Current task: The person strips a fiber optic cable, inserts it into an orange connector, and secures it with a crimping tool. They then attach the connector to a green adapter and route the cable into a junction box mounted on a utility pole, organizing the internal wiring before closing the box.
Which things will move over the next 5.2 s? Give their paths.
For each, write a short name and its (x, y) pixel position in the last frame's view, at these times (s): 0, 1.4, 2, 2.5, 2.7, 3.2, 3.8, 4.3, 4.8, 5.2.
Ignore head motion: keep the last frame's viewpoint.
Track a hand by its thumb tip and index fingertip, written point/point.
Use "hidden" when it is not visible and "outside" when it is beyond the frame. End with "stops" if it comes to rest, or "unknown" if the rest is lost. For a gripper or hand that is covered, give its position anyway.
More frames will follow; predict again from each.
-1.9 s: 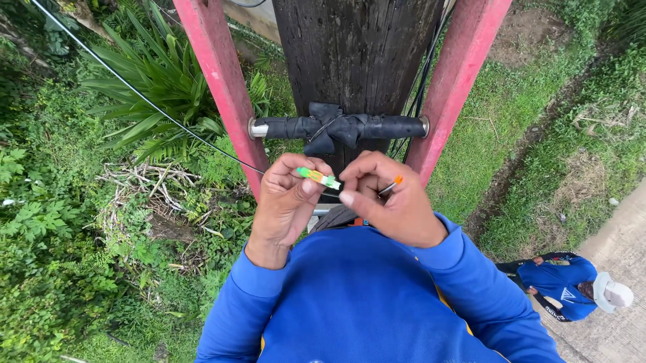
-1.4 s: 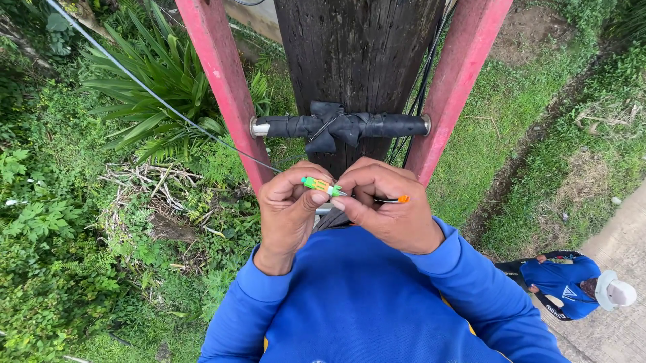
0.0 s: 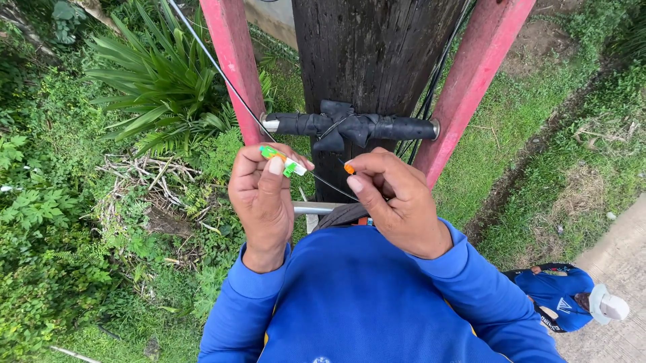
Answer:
green fiber optic connector: (284, 161) (281, 170) (289, 172) (293, 172) (294, 172) (299, 175) (304, 177) stops
thin black fiber optic cable: (247, 108) (254, 70) (211, 105) (266, 100) (249, 103) (264, 98) (283, 88) (293, 86) (265, 89) (269, 88)
small orange connector piece: (349, 168) (328, 201) (326, 199) (323, 197) stops
left hand: (275, 161)/(278, 155) (274, 168)/(275, 165) (284, 170)/(290, 167) (288, 170)/(293, 167) (290, 173)/(293, 167) (295, 174)/(298, 170) (303, 176)/(302, 171) stops
right hand: (354, 182)/(351, 167) (336, 205)/(333, 209) (335, 203)/(333, 208) (334, 201)/(330, 205) (333, 200)/(329, 204) stops

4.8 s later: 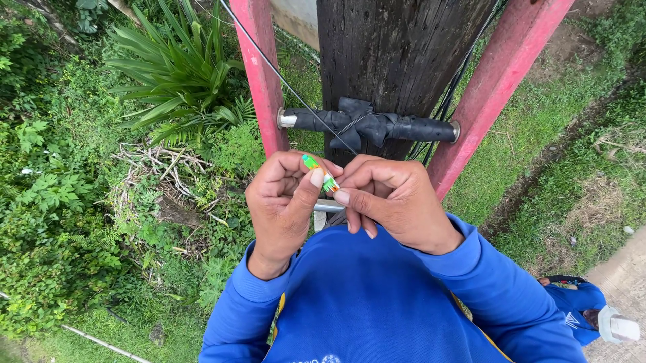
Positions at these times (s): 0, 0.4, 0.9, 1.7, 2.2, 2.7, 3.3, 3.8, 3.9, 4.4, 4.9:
green fiber optic connector: (320, 172) (320, 173) (319, 173) (319, 173) (316, 171) (321, 171) (325, 168) (336, 165) (338, 168) (344, 158) (334, 161)
thin black fiber optic cable: (285, 83) (289, 82) (298, 85) (283, 83) (309, 81) (264, 88) (278, 84) (256, 76) (252, 72) (237, 76) (115, 81)
left hand: (319, 172)/(318, 168) (317, 173)/(317, 168) (317, 173)/(317, 169) (316, 173)/(317, 169) (312, 169)/(315, 167) (317, 169)/(321, 167) (337, 185)/(325, 163) (340, 186)/(334, 167) (342, 186)/(335, 156) (350, 176)/(338, 150) (334, 172)/(333, 159)
right hand: (344, 194)/(341, 197) (344, 194)/(342, 199) (342, 194)/(339, 197) (340, 193)/(339, 199) (340, 189)/(329, 187) (352, 183)/(340, 190) (348, 187)/(338, 186) (333, 194)/(347, 166) (335, 186)/(346, 164) (387, 169)/(380, 165) (347, 154)/(346, 150)

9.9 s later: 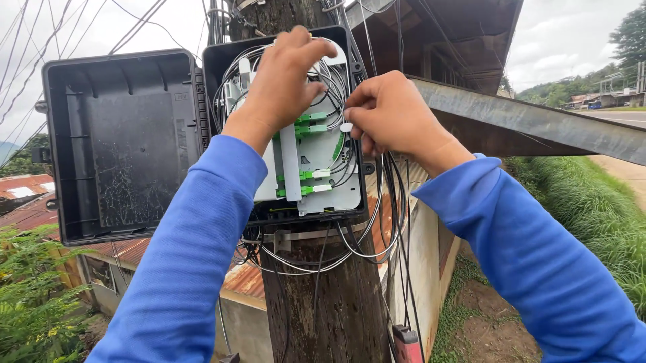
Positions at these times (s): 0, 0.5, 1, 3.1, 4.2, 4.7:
green fiber optic connector: hidden hidden (294, 352) hidden (467, 289) (353, 313)
thin black fiber optic cable: (341, 91) (255, 104) (110, 49) (301, 68) (302, 74) (302, 74)
left hand: (313, 80)/(316, 58) (287, 55)/(289, 52) (177, 13)/(191, 24) (266, 58)/(265, 54) (275, 66)/(269, 55) (282, 67)/(273, 60)
right hand: (350, 103)/(349, 103) (308, 69)/(307, 60) (316, 75)/(299, 72) (358, 13)/(357, 19) (325, 67)/(331, 64) (315, 67)/(321, 58)

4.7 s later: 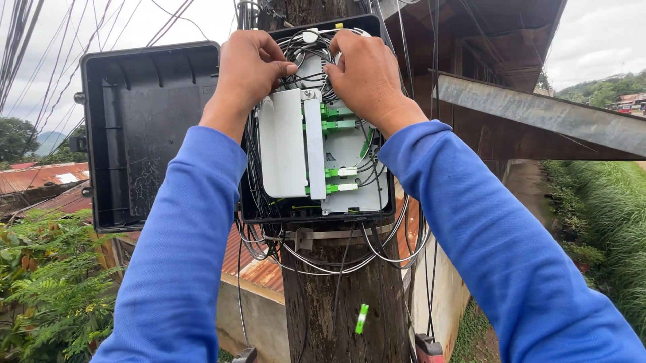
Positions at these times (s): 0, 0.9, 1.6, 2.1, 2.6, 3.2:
green fiber optic connector: (361, 319) (453, 297) (440, 303) (417, 341) (430, 331) (428, 345)
thin black fiber optic cable: (313, 75) (289, 82) (289, 78) (297, 52) (297, 50) (297, 46)
left hand: (293, 68)/(284, 60) (277, 89)/(276, 82) (274, 87)/(272, 80) (281, 73)/(266, 56) (288, 67)/(284, 57) (286, 44)/(281, 43)
right hand: (326, 67)/(332, 58) (303, 80)/(306, 72) (302, 65)/(306, 60) (316, 54)/(315, 50) (304, 46)/(303, 39) (314, 43)/(311, 44)

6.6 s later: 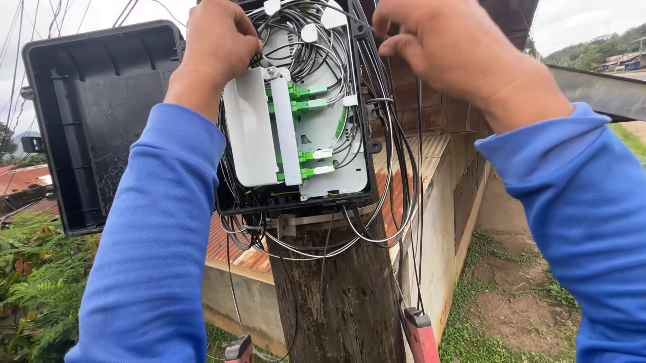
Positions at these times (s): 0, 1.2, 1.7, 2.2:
green fiber optic connector: hidden (353, 141) (335, 144) (318, 128)
thin black fiber optic cable: (338, 12) (347, 73) (352, 79) (333, 76)
right hand: (390, 35)/(398, 28) (368, 139)/(361, 129) (347, 148)/(356, 141) (332, 133)/(338, 122)

